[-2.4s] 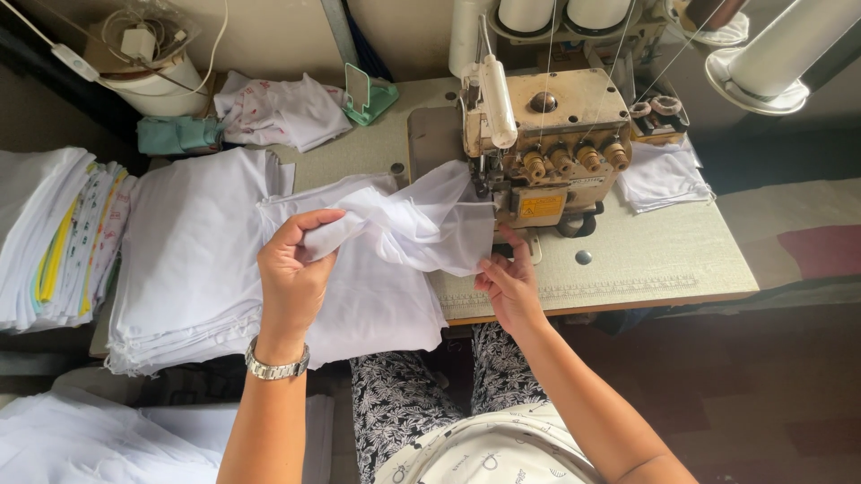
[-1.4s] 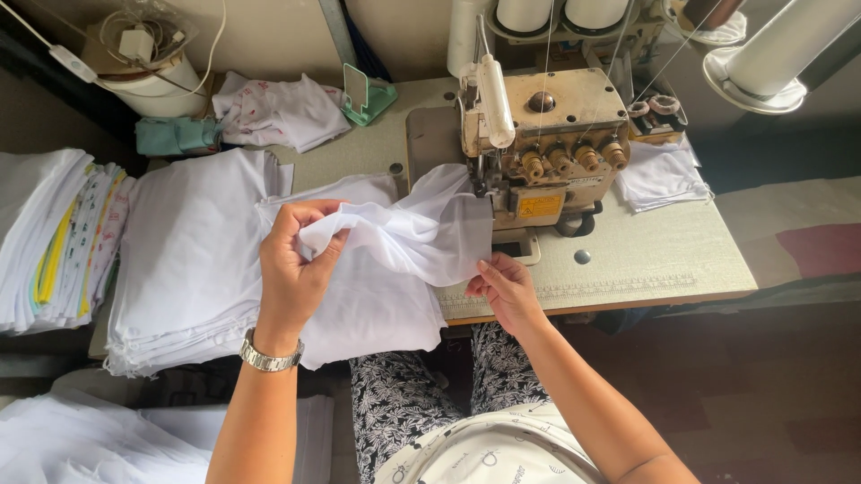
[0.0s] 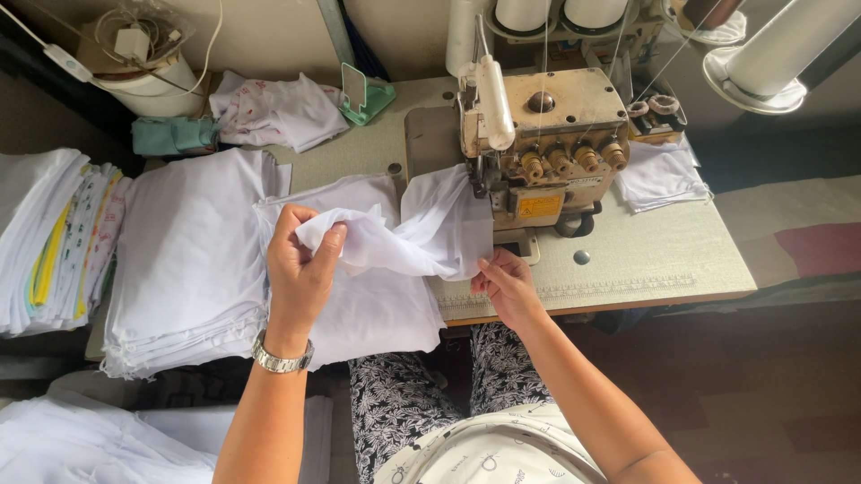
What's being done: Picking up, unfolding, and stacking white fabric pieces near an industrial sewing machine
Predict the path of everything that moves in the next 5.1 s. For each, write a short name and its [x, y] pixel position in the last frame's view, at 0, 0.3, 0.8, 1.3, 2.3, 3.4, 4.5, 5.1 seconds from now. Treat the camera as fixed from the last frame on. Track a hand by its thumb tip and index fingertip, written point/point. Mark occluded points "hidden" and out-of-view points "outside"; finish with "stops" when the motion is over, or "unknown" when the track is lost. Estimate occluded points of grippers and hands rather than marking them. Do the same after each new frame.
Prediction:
white fabric piece: [410, 235] [410, 239] [415, 241] [414, 244] [415, 248] [406, 243] [382, 264] [485, 315]
left hand: [336, 223]/[320, 233] [343, 227]/[330, 238] [354, 233]/[340, 243] [352, 237]/[341, 243] [346, 248]/[340, 254] [343, 257]/[335, 263] [335, 329]/[320, 335] [480, 396]/[468, 388]
right hand: [481, 262]/[481, 267] [480, 262]/[481, 267] [479, 263]/[482, 268] [483, 262]/[483, 267] [485, 257]/[481, 258] [463, 256]/[456, 227] [431, 253]/[424, 214] [495, 227]/[494, 239]

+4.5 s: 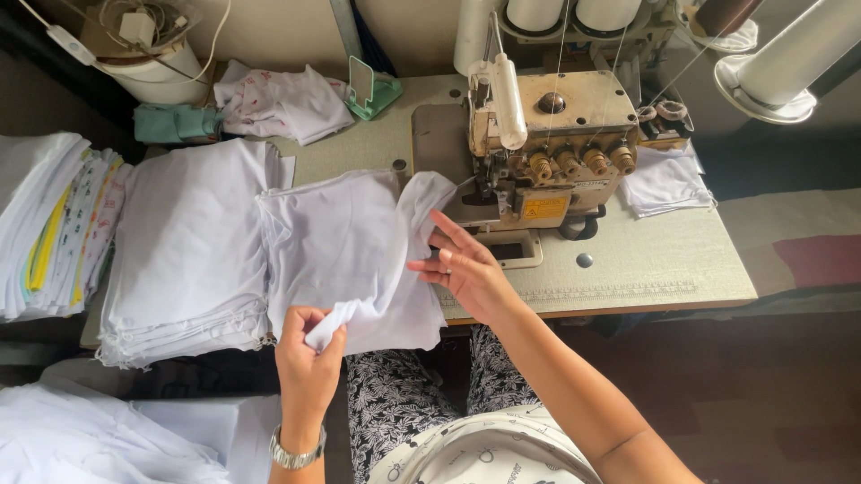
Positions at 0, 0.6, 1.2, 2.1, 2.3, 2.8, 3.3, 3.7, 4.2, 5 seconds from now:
white fabric piece: [390, 262] [489, 319] [524, 289] [462, 345] [445, 347] [443, 340] [434, 350] outside [298, 296] [327, 333]
left hand: [341, 326]/[326, 332] [486, 398]/[474, 390] [517, 368]/[522, 345] [411, 299]/[411, 310] [374, 298]/[366, 317] [348, 310]/[338, 317] [309, 391]/[307, 394] [225, 376]/[198, 362] [348, 289]/[336, 264] [256, 326]/[260, 314]
right hand: [441, 252]/[434, 213] [504, 229]/[503, 241] [523, 207]/[518, 200] [506, 380]/[531, 371] [538, 344]/[535, 344] [567, 270]/[558, 259] [600, 278]/[589, 270] [506, 278]/[502, 285] [352, 229]/[333, 208] [241, 263]/[244, 268]

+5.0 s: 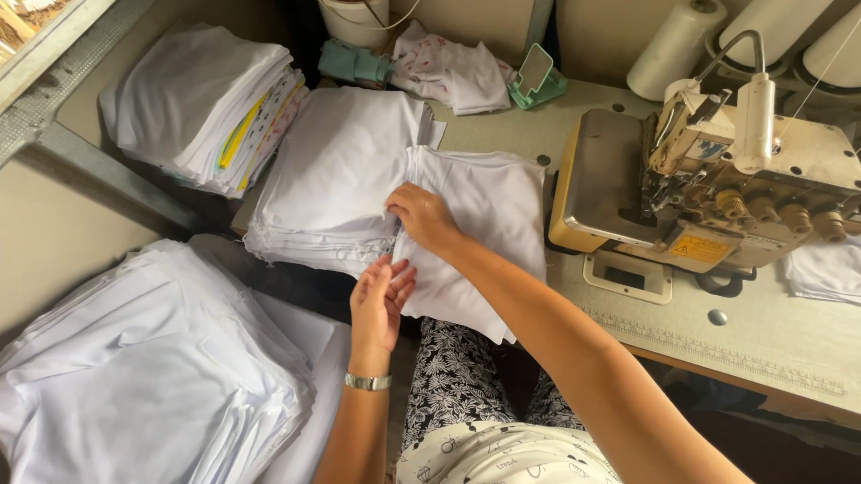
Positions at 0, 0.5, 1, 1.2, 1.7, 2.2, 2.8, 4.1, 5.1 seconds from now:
white fabric piece: [343, 164] [349, 159] [433, 206] [453, 207] [485, 242] [724, 242] [557, 264] [588, 235] [557, 219]
left hand: [388, 266]/[390, 257] [356, 207]/[360, 212] [498, 246]/[478, 252] [531, 270]/[513, 273] [426, 180]/[423, 186] [544, 248]/[532, 249] [656, 205]/[649, 206] [651, 253]/[642, 207] [656, 237]/[648, 178]
right hand: [387, 205]/[389, 211] [405, 190]/[407, 197] [489, 243]/[487, 216] [505, 264]/[503, 243] [572, 272]/[564, 281] outside [596, 304]/[582, 292] [661, 254]/[701, 217] [633, 259]/[668, 249]

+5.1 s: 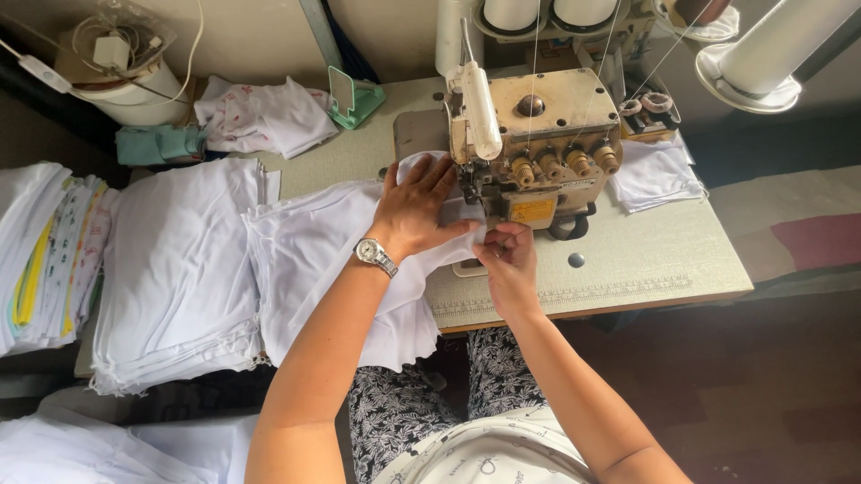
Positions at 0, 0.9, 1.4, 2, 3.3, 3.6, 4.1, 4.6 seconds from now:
white fabric piece: [397, 235] [403, 239] [389, 242] [351, 254] [366, 254] [379, 254] [373, 255] [380, 260]
left hand: [476, 224]/[456, 169] [392, 252]/[380, 245] [332, 222]/[332, 214] [198, 290]/[224, 285] [259, 253]/[246, 222] [261, 285]/[278, 242] [266, 271]/[274, 261] [286, 264]/[288, 277]
right hand: [474, 246]/[500, 226] [475, 247]/[478, 248] [473, 250]/[474, 248] [468, 252]/[473, 248] [462, 280]/[465, 278] [465, 280]/[464, 282] stops

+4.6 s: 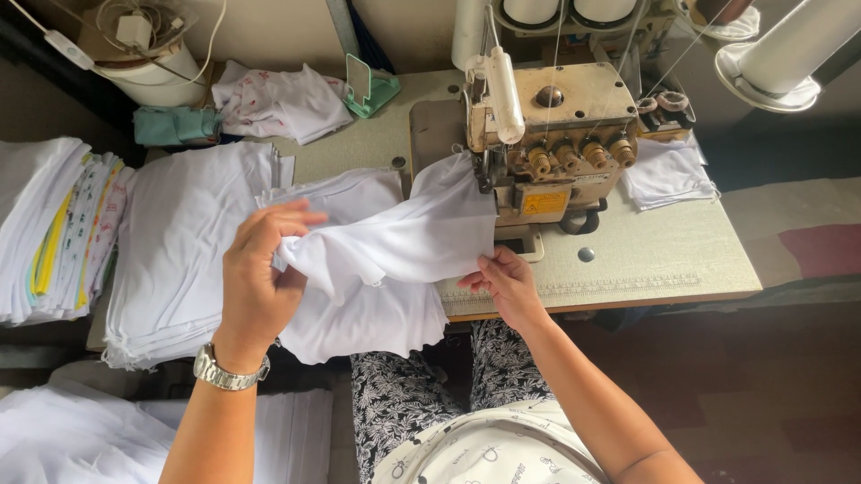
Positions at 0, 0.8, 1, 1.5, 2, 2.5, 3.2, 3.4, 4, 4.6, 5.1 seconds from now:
white fabric piece: [397, 239] [407, 238] [410, 241] [409, 247] [410, 251] [411, 250] [407, 253] [406, 253] [391, 242] [384, 240] [380, 224]
left hand: [308, 234]/[311, 247] [337, 244]/[331, 257] [342, 243]/[338, 255] [349, 238]/[349, 254] [353, 240]/[359, 256] [349, 233]/[358, 252] [348, 248]/[355, 262] [344, 254]/[351, 269] [318, 252]/[318, 256] [306, 251]/[297, 219] [310, 250]/[299, 209]
right hand: [480, 261]/[478, 263] [477, 254]/[478, 255] [476, 254]/[477, 254] [475, 255]/[477, 252] [476, 256]/[480, 250] [479, 253]/[485, 255] [491, 241]/[491, 241] [491, 235]/[492, 236] [494, 201]/[488, 188] [510, 218]/[507, 218] [478, 241]/[483, 244]

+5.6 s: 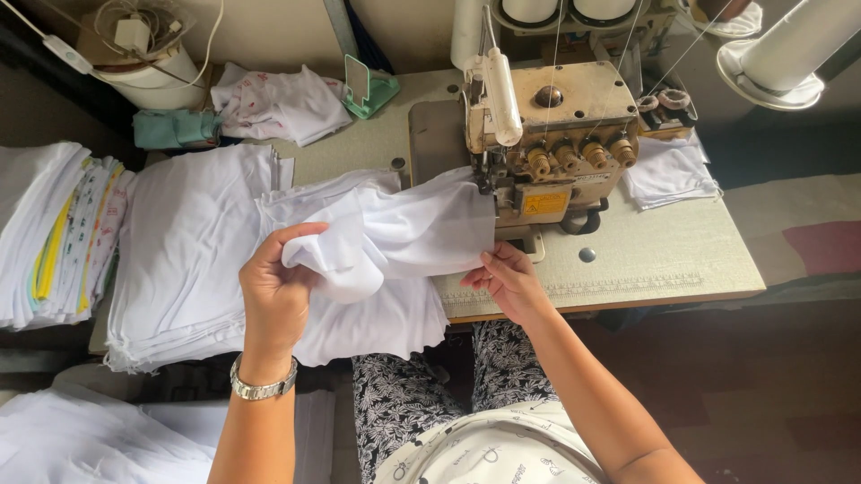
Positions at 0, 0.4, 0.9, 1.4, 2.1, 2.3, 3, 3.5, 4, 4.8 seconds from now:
white fabric piece: [390, 235] [393, 239] [399, 241] [404, 244] [405, 244] stops
left hand: [317, 260]/[318, 229] [302, 240]/[310, 234] [319, 229]/[328, 241] [318, 238]/[324, 250] [333, 245]/[342, 258] [334, 242]/[342, 260] [339, 240]/[354, 263] [343, 241]/[357, 261] [347, 240]/[359, 259] [344, 247]/[357, 261]
right hand: [484, 256]/[481, 258] [483, 258]/[479, 258] [484, 256]/[480, 257] [485, 253]/[483, 254] [487, 252]/[485, 254] [488, 252]/[485, 252] [483, 255]/[488, 249] [485, 250]/[486, 248] [488, 244]/[490, 241] [492, 235]/[496, 229]

